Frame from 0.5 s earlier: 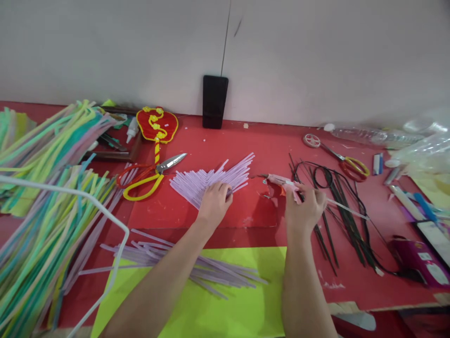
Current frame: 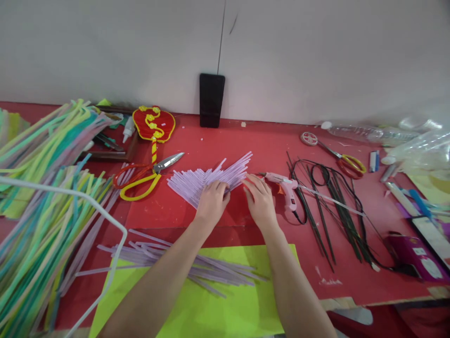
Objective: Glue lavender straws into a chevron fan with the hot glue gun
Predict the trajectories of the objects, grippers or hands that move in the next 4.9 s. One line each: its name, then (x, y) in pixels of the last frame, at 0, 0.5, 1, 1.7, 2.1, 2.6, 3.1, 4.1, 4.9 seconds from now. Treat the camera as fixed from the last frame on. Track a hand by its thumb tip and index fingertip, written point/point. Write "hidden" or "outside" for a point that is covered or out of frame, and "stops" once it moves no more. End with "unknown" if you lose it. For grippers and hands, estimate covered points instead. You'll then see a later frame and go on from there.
right hand: (247, 190)/(239, 180) (245, 190)/(236, 182) (242, 189)/(237, 180) (239, 188)/(236, 181) (245, 186)/(241, 181) (243, 189)/(238, 179) (242, 191)/(237, 179) (233, 200)/(232, 182) (239, 197)/(237, 179)

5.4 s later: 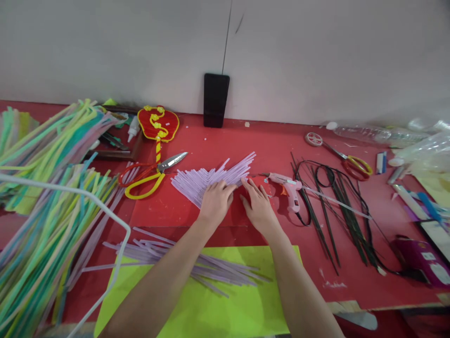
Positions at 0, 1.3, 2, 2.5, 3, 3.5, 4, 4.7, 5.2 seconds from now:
pink hot glue gun: (289, 186) (289, 186) (289, 186) (289, 186) (289, 186) (289, 186) (287, 184) (289, 181) (296, 171)
lavender straw chevron fan: (212, 182) (211, 182) (208, 189) (206, 186) (205, 189) (206, 189) (208, 190) stops
left hand: (230, 193)/(237, 188) (230, 195)/(235, 189) (187, 197)/(194, 195) (197, 208)/(201, 205) (180, 195)/(185, 189) (181, 194)/(182, 178) (178, 192)/(178, 178) (175, 192)/(177, 184) (180, 195)/(186, 189)
right hand: (244, 197)/(240, 179) (242, 192)/(238, 179) (244, 192)/(239, 179) (208, 206)/(204, 204) (238, 200)/(236, 192) (246, 197)/(247, 190) (282, 198)/(285, 188) (280, 192)/(293, 189) (285, 189)/(304, 183)

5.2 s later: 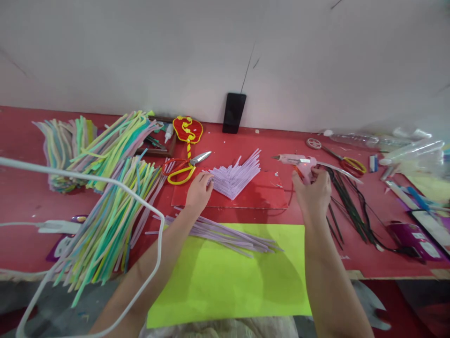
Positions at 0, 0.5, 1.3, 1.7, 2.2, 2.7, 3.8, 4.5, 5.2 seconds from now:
pink hot glue gun: (302, 163) (254, 173) (252, 179) (250, 180) (248, 180) (244, 179) (232, 179) stops
left hand: (210, 181)/(215, 177) (215, 187)/(220, 186) (219, 209)/(223, 194) (220, 209)/(220, 194) (215, 200)/(217, 190) (208, 193)/(212, 185) (202, 189)/(208, 181) stops
right hand: (295, 174)/(309, 169) (252, 181)/(258, 178) (246, 189)/(257, 181) (245, 190)/(255, 183) (243, 189)/(253, 182) (242, 188)/(250, 180) (234, 190)/(238, 183) stops

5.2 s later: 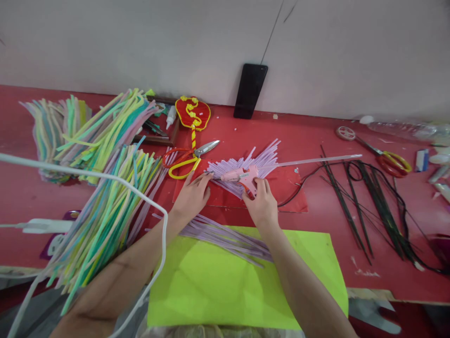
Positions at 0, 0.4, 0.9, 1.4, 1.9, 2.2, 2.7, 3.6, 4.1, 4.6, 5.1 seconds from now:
pink hot glue gun: (243, 176) (245, 175) (247, 176) (249, 178) (251, 178) (252, 179) (254, 179) (258, 181) (260, 182) (264, 182) (265, 183)
left hand: (207, 188)/(214, 176) (207, 188)/(214, 176) (209, 190)/(216, 184) (211, 190)/(218, 184) (213, 193)/(218, 186) (215, 194)/(219, 186) (215, 194)/(219, 187) (218, 198)/(222, 189) (221, 205)/(230, 195) stops
right hand: (247, 191)/(249, 182) (247, 191)/(250, 182) (249, 192)/(251, 183) (252, 193)/(254, 183) (254, 194)/(256, 185) (255, 195)/(257, 185) (258, 195)/(259, 184) (262, 196)/(264, 187) (266, 198)/(266, 189) (268, 200)/(269, 190) (270, 200)/(272, 191)

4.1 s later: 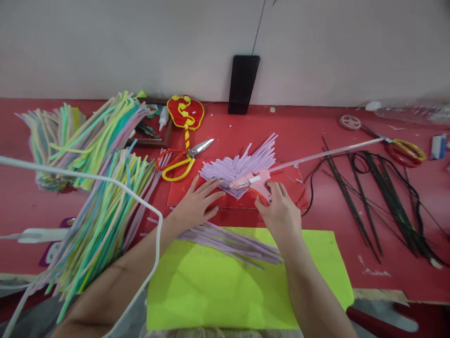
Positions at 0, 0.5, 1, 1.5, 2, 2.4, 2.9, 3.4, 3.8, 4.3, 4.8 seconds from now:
pink hot glue gun: (256, 180) (259, 181) (260, 181) (264, 183) (268, 185) (269, 186) (288, 172) (284, 174) stops
right hand: (262, 197)/(262, 187) (264, 199)/(266, 189) (267, 199)/(268, 189) (270, 201)/(271, 191) (273, 202)/(276, 193) (275, 202)/(277, 194) (281, 186)/(292, 179) (279, 180)/(283, 178) (239, 193)/(238, 190) (236, 195)/(233, 192) (236, 194)/(233, 191)

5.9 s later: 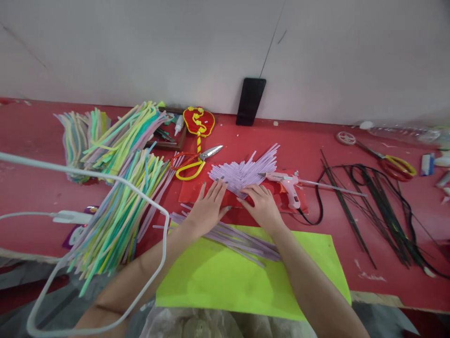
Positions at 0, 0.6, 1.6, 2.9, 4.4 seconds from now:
right hand: (239, 198)/(238, 193) (239, 197)/(238, 190) (243, 192)/(241, 188) (245, 189)/(234, 183) (235, 190)/(232, 183)

